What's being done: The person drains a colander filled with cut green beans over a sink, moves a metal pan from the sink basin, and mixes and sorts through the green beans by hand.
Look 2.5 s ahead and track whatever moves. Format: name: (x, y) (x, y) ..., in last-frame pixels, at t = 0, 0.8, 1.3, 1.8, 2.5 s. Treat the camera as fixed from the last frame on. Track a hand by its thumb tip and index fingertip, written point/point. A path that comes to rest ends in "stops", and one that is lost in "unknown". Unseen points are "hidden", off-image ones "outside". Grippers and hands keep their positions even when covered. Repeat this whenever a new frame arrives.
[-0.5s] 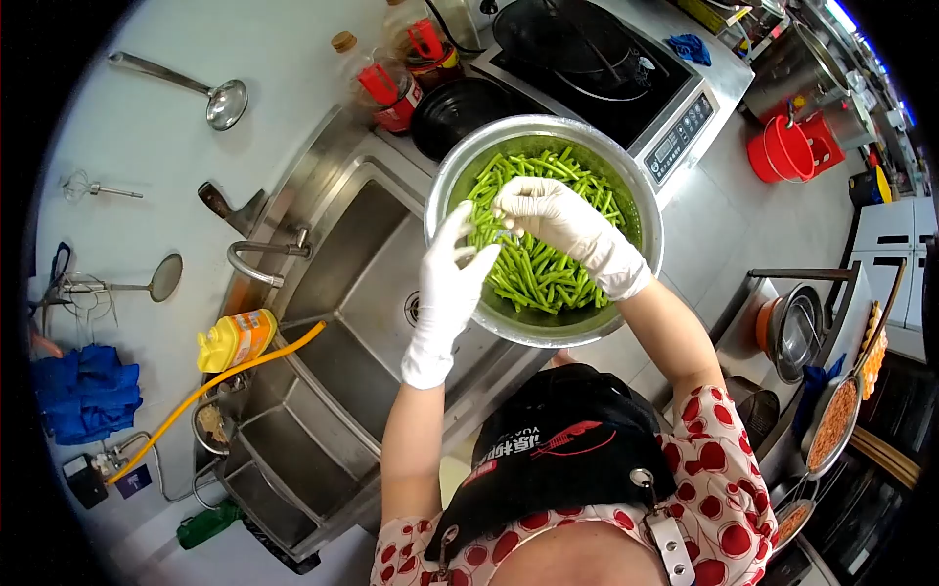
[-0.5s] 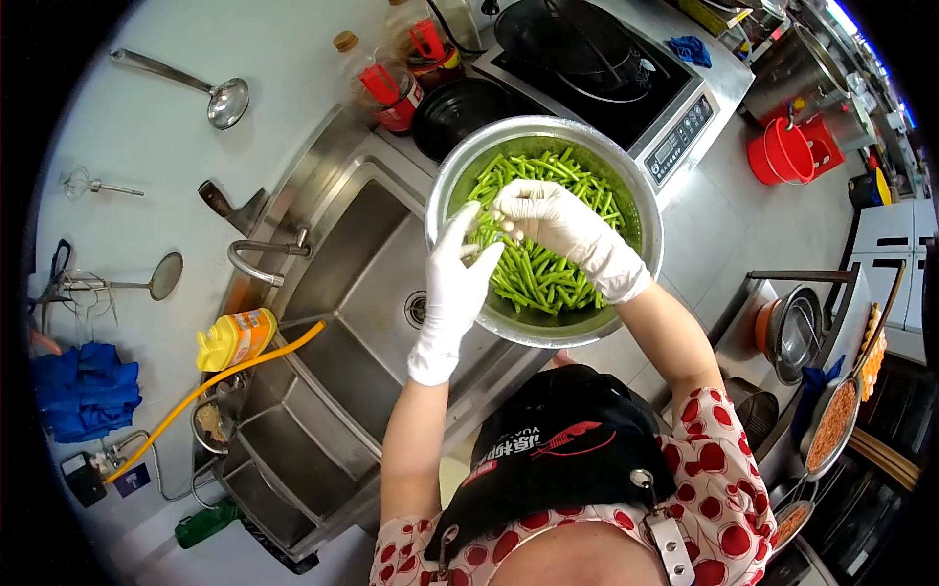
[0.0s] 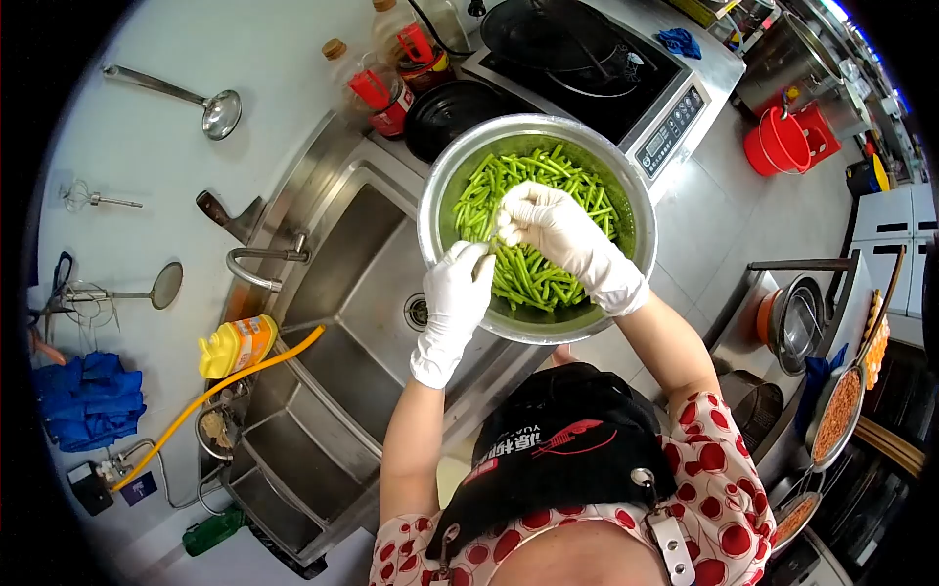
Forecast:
left hand: (489, 258)/(485, 246) (368, 262)/(363, 244) (408, 254)/(402, 240) (404, 262)/(398, 247) (413, 268)/(408, 253)
right hand: (512, 201)/(507, 206) (483, 278)/(461, 275) (498, 207)/(480, 200) (489, 220)/(488, 218) (481, 215)/(483, 214)

